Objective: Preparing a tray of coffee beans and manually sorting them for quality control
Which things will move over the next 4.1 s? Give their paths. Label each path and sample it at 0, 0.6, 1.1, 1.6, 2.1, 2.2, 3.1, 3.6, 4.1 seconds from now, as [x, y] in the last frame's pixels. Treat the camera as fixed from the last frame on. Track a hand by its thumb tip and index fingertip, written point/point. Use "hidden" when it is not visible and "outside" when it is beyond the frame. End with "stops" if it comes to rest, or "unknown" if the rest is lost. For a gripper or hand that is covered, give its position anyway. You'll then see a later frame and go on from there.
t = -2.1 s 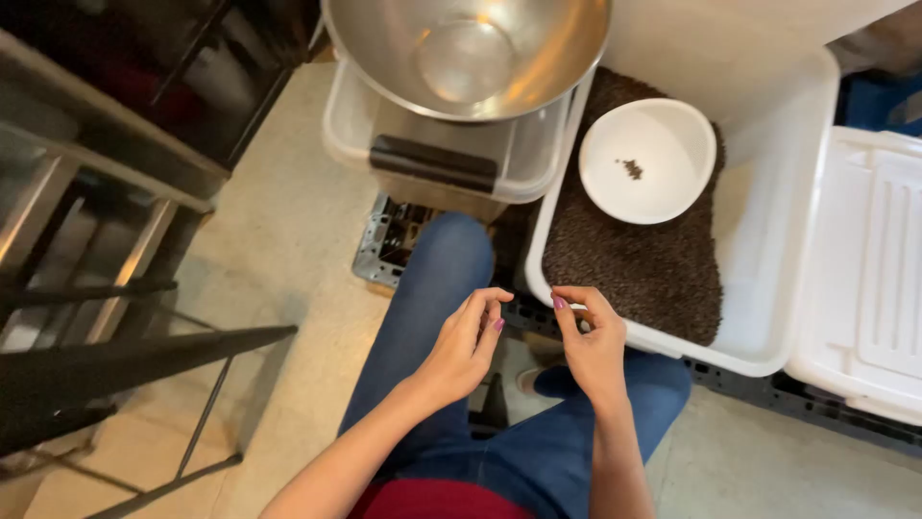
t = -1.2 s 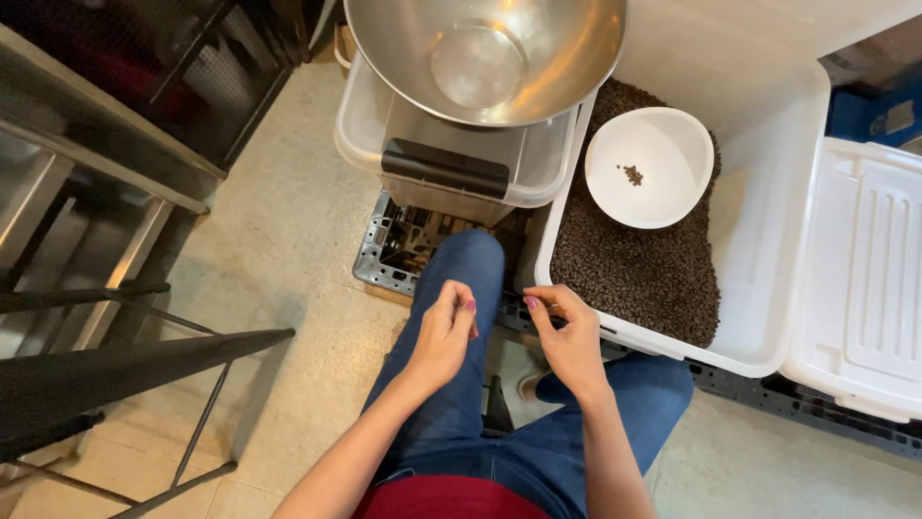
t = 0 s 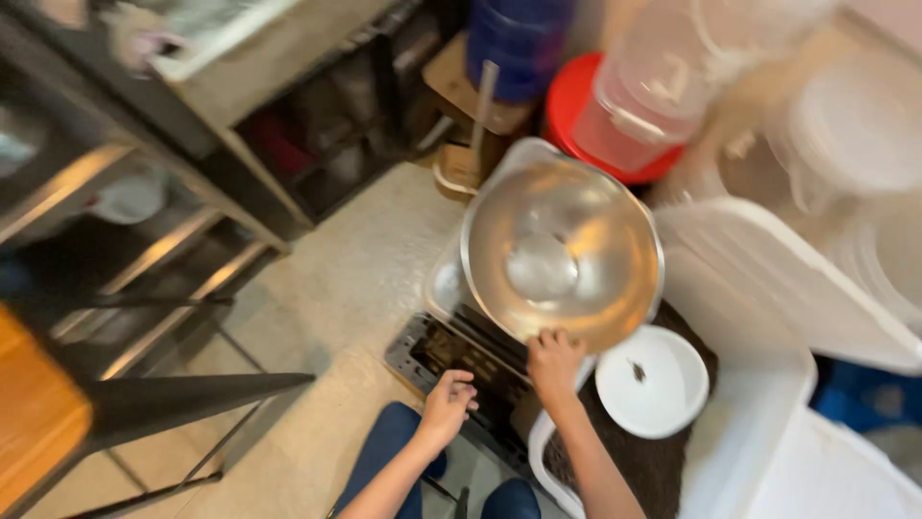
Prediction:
large steel mixing bowl: [562, 257] [339, 217] [25, 224] [65, 257] [34, 329] [26, 348] outside outside outside
wooden-top stool with black legs: [43, 404] [43, 404] [76, 397] [132, 398] [64, 488] outside outside outside outside
left hand: [467, 386]/[473, 381] [190, 455]/[199, 443] outside outside outside outside outside outside outside
right hand: [535, 349]/[533, 350] [420, 320]/[432, 319] [205, 195]/[224, 195] [179, 181]/[210, 190] [158, 256]/[197, 273] [154, 272]/[185, 283] outside outside [40, 456]/[59, 463]

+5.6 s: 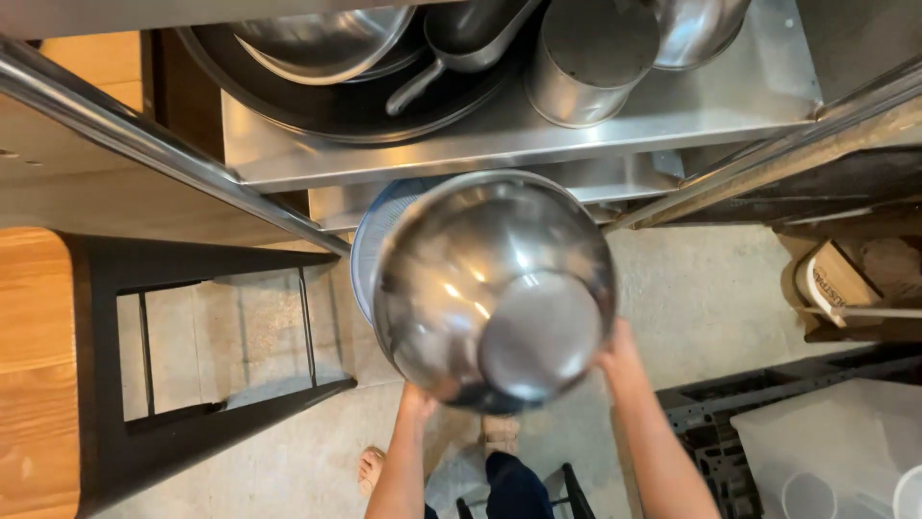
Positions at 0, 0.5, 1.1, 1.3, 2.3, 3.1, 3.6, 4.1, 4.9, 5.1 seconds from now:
large steel mixing bowl: [494, 288] [438, 268] [410, 203] outside stops
left hand: [426, 343]/[430, 337] [387, 322]/[417, 316] [369, 219]/[374, 224] [468, 237]/[473, 213] outside unknown
right hand: [604, 308]/[588, 307] [535, 273]/[533, 275] [776, 165]/[771, 135] unknown

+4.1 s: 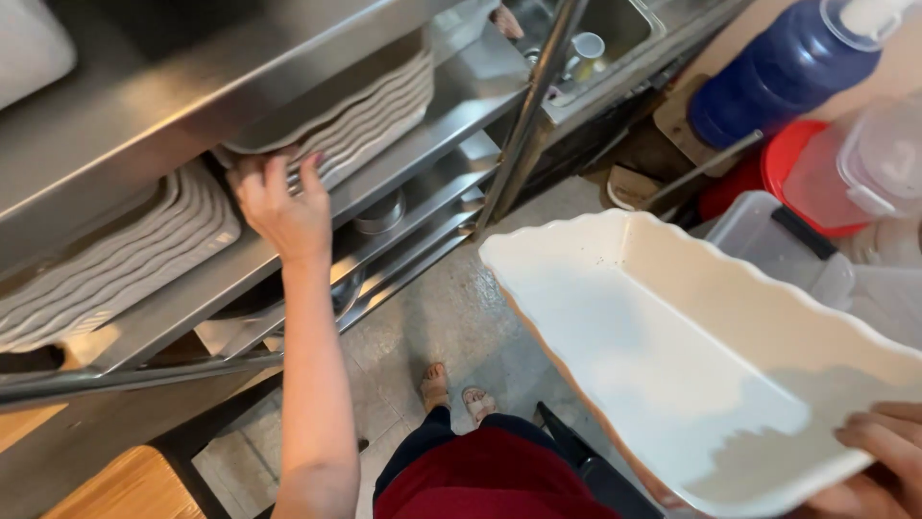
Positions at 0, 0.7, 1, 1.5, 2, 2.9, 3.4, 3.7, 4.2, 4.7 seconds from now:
white scalloped tray: hidden [735, 458] outside outside outside outside outside outside outside outside
stack of white scalloped trays: [339, 123] [469, 151] hidden hidden hidden hidden hidden hidden hidden hidden
left hand: [313, 151]/[291, 157] [621, 358]/[628, 378] [687, 421]/[685, 436] outside outside outside outside outside outside outside

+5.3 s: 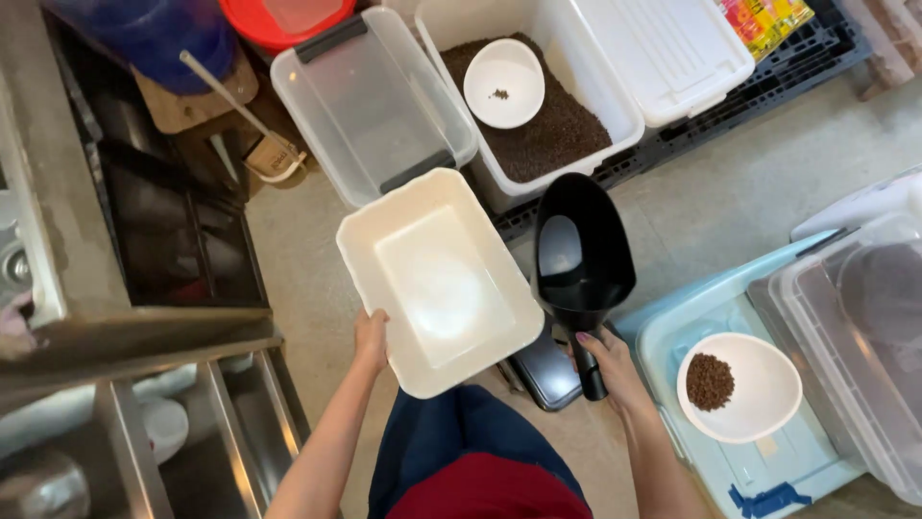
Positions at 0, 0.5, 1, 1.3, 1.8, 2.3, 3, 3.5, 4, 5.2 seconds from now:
white scalloped tray: [436, 281] [408, 154] [409, 141] [403, 137] [415, 106] [415, 106] [415, 106] [415, 106] [415, 106] [427, 119]
black plastic scoop: [582, 259] [584, 199] [587, 106] [595, 100] [603, 99] [581, 57] [550, 107] [560, 103] [583, 100] [539, 70]
white plastic strainer bowl: [504, 84] [504, 84] [504, 84] [504, 84] [504, 84] [499, 60] [499, 26] [502, 47] [513, 59] [533, 55]
left hand: [390, 310]/[378, 296] [376, 174]/[358, 167] [377, 161]/[362, 165] [373, 156]/[351, 152] [513, 122]/[494, 142] [495, 99]/[471, 105] [490, 71]/[464, 85] [492, 87]/[469, 95] [496, 97]/[478, 106] [427, 177]/[401, 169]
right hand: [577, 331]/[574, 328] [565, 244]/[571, 255] [569, 154]/[573, 167] [587, 142]/[592, 155] [598, 146]/[604, 151] [584, 101]/[603, 83] [557, 116]/[558, 112] [599, 119]/[590, 119] [622, 123]/[610, 120] [584, 107]/[568, 99]

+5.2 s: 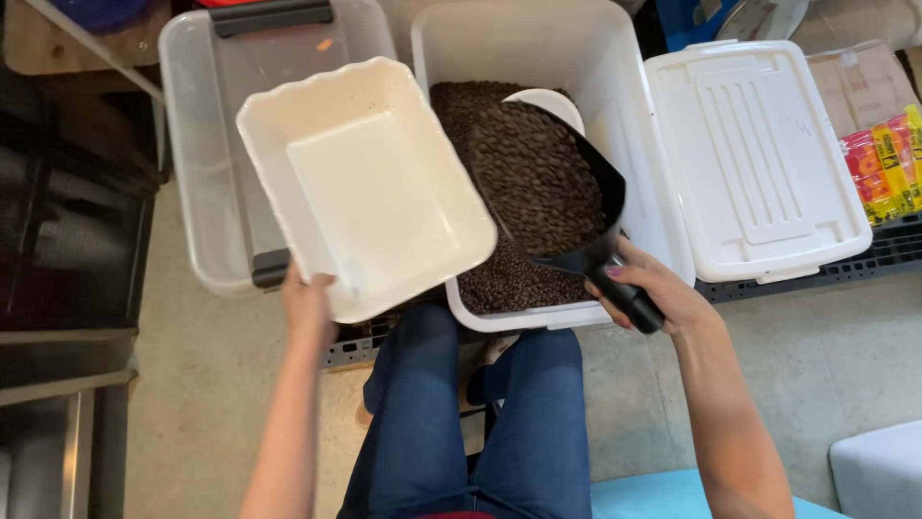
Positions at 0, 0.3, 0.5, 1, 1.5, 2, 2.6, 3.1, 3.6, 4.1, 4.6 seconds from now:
white scalloped tray: [367, 187] [408, 245] [416, 270] [434, 284] [438, 340] [439, 384] [460, 384] [463, 366] [472, 379] [470, 407] [472, 452]
black plastic scoop: [547, 187] [470, 231] [474, 239] [521, 236] [562, 162] [304, 168] [325, 165] stops
white plastic strainer bowl: [552, 107] [552, 107] [552, 107] [552, 107] [552, 107] [552, 107] [552, 107] [537, 145] [569, 150] [548, 258] [533, 343]
left hand: [333, 276]/[303, 250] [392, 335]/[348, 297] [397, 362]/[357, 317] [391, 372]/[361, 324] [343, 348]/[355, 304] [377, 329]/[408, 307] [380, 314]/[392, 308] [370, 345]/[374, 303] [378, 370]/[364, 315] [390, 368]/[379, 315] [408, 342]/[401, 297]
right hand: [605, 274]/[585, 243] [518, 298]/[534, 237] [519, 321]/[540, 249] [563, 331]/[602, 256] [592, 246]/[597, 235] [341, 217]/[356, 215] [436, 186]/[450, 182] [536, 207]/[533, 201] [569, 230]/[559, 235] [539, 370]/[536, 377] [491, 434]/[488, 445]

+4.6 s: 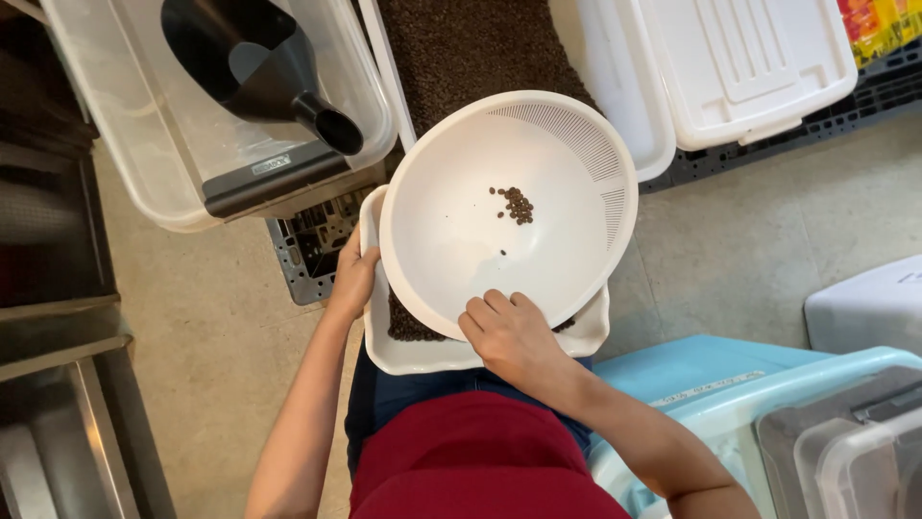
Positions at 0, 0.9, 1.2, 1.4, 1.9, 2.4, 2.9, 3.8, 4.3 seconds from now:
white scalloped tray: [468, 343] [458, 354] [457, 356] [457, 355] [468, 348] [482, 333] [487, 341] [480, 282] [475, 293]
white plastic strainer bowl: [509, 213] [524, 237] [525, 241] [519, 243] [522, 227] [480, 188] [500, 211] [508, 122] [494, 123]
left hand: [386, 248]/[372, 204] [436, 296]/[425, 251] [438, 299]/[428, 251] [434, 299]/[423, 241] [432, 294]/[419, 235] [400, 267]/[387, 223] [409, 269]/[399, 228] [381, 320]/[369, 271] [374, 329]/[372, 289]
right hand: [482, 320]/[481, 332] [509, 290]/[507, 273] [496, 273]/[497, 278] [493, 270]/[495, 279] [502, 264]/[504, 267] [584, 302]/[580, 304] [563, 242]/[566, 224] [562, 149]/[573, 127] [547, 152]/[550, 135]

